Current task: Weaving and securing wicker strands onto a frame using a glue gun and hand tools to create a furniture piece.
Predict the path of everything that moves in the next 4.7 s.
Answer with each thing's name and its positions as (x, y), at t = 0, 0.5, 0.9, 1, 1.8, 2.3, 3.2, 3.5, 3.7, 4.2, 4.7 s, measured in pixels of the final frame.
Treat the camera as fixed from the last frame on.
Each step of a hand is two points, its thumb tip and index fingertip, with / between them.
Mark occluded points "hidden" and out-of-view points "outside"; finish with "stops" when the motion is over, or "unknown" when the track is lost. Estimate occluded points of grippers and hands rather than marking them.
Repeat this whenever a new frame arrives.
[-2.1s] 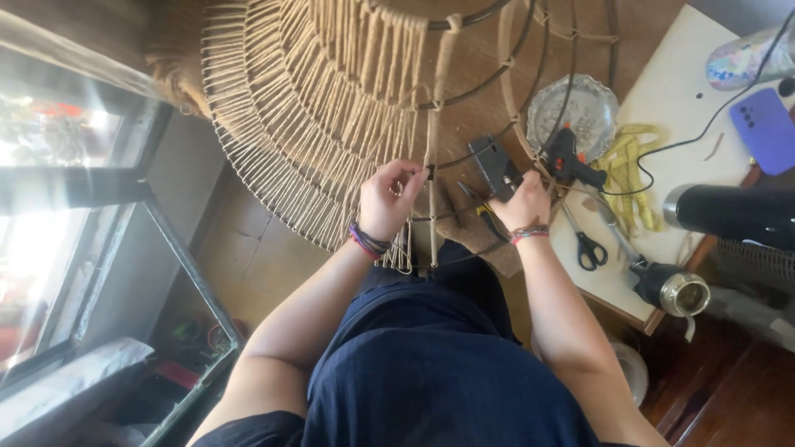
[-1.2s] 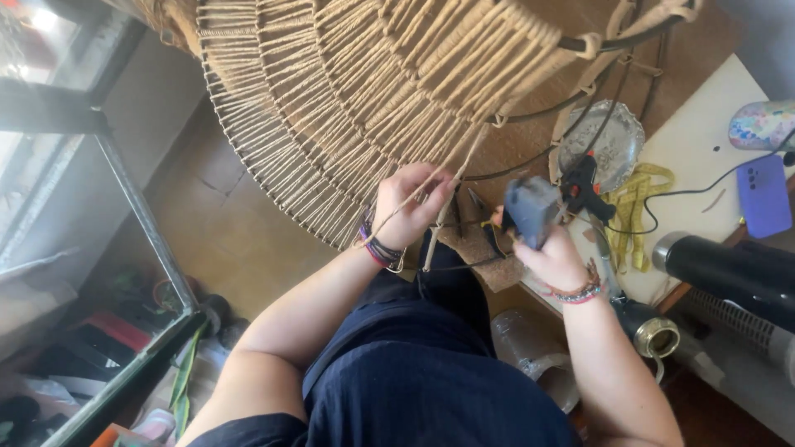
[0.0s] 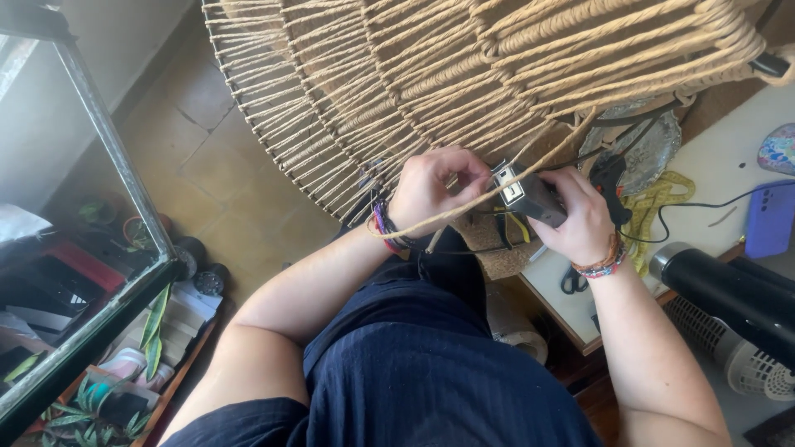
dark gray stapler: (530, 197) (530, 195) (538, 217) (539, 219) (554, 241) (563, 196) (548, 185) stops
yellow and black pliers: (507, 221) (507, 221) (507, 221) (507, 221) (507, 221) (507, 221) (507, 221) (508, 213) (513, 222) (547, 234) (544, 233)
loose tan wicker strand: (491, 189) (490, 188) (493, 177) (493, 176) (507, 171) (508, 174) (509, 181) (513, 187) stops
left hand: (489, 180)/(485, 182) (487, 177)/(485, 180) (489, 186)/(487, 182) (491, 183)/(488, 181) (508, 178)/(505, 171) (503, 180)/(503, 175) (504, 186)/(502, 183) (509, 191)/(503, 190) stops
right hand: (527, 199)/(538, 180) (527, 199)/(537, 190) (513, 219)/(531, 190) (512, 222)/(532, 193) (515, 247)/(548, 231) (519, 208)/(562, 188) (502, 226)/(529, 199) (502, 229)/(522, 211) (512, 242)/(527, 233) (550, 250)/(550, 223) (549, 250)/(547, 223)

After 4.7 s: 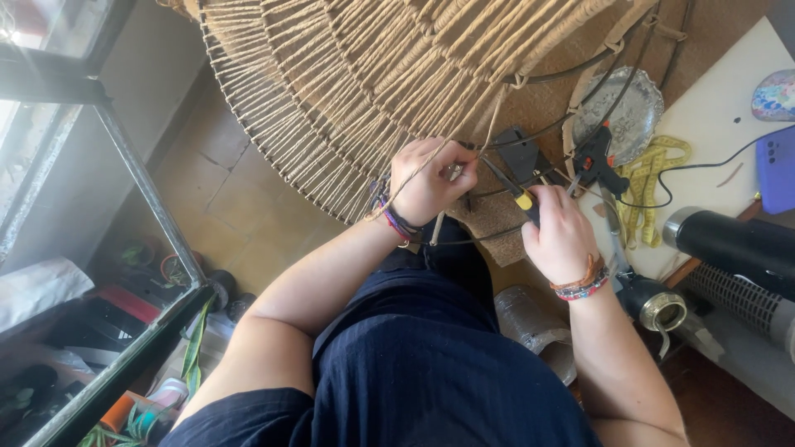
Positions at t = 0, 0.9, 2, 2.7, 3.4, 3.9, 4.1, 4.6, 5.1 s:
dark gray stapler: (519, 155) (519, 155) (519, 155) (526, 163) (559, 226) (524, 175) (508, 171) (491, 165) (486, 161)
yellow and black pliers: (523, 199) (534, 203) (533, 202) (502, 195) stops
loose tan wicker strand: (478, 155) (478, 158) (468, 153) (470, 153) (470, 153) (466, 151) (461, 151) (454, 147) (456, 147)
left hand: (478, 161)/(471, 163) (471, 164)/(467, 164) (466, 161)/(469, 157) (473, 154)/(467, 155) (467, 156)/(463, 152) (461, 155)/(460, 157) (457, 153)/(455, 157) stops
right hand: (538, 219)/(530, 194) (548, 221)/(542, 203) (542, 214)/(537, 188) (521, 199)/(543, 180) (556, 247)/(579, 249) (509, 211)/(514, 188) (503, 195)/(511, 165) (495, 188)/(505, 159) (494, 185)/(506, 157)

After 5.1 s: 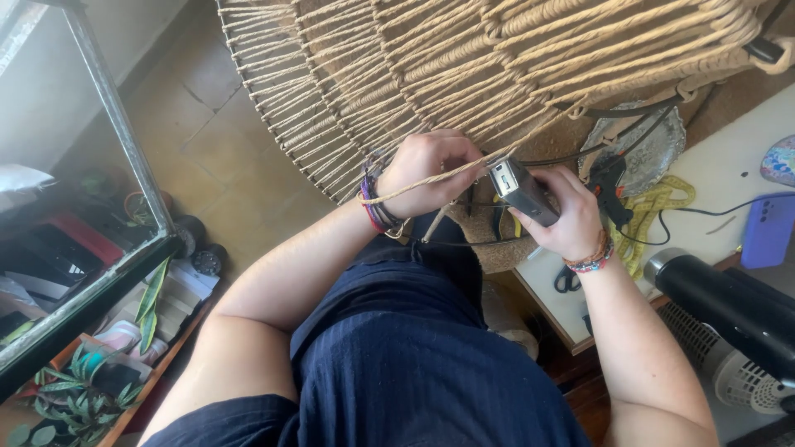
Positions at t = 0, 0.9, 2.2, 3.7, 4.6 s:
dark gray stapler: (523, 192) (535, 200) (548, 189) (543, 163) (543, 163)
yellow and black pliers: (507, 220) (507, 220) (507, 220) (508, 201) (579, 283)
loose tan wicker strand: (484, 161) (491, 158) (508, 162) (505, 173) (516, 163)
left hand: (482, 168)/(480, 169) (487, 164)/(486, 163) (503, 167)/(500, 164) (501, 180)/(494, 175) (509, 168)/(512, 161)
right hand: (509, 203)/(528, 176) (516, 217)/(536, 185) (524, 205)/(567, 192) (494, 216)/(517, 205) (536, 280)/(543, 292)

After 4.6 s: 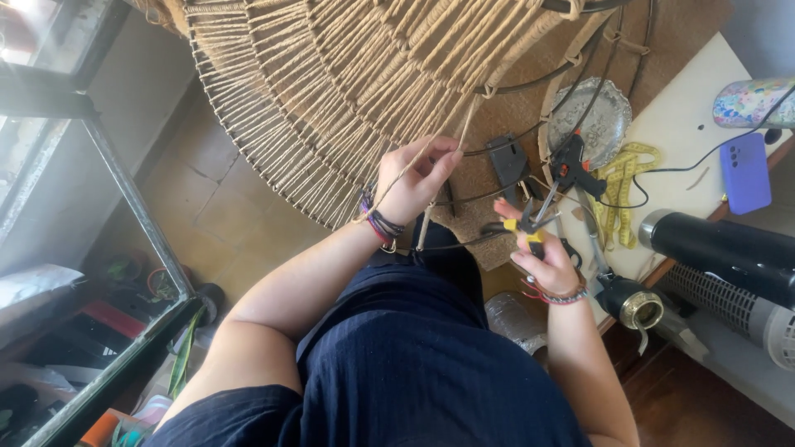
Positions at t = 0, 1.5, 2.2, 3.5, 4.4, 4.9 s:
yellow and black pliers: (524, 227) (492, 164) (479, 172) (502, 207) (448, 251) (442, 241)
loose tan wicker strand: (460, 149) (464, 158) (459, 165) (461, 198) (424, 218) (420, 220)
left hand: (455, 153)/(457, 148) (463, 163)/(455, 163) (457, 168)/(451, 166) (452, 197)/(434, 178) (418, 207)/(417, 197) (409, 204)/(411, 196)
right hand: (513, 251)/(523, 261) (513, 175)/(503, 148) (509, 180)/(493, 159) (524, 190)/(515, 181) (476, 265)/(462, 256) (477, 258)/(453, 255)

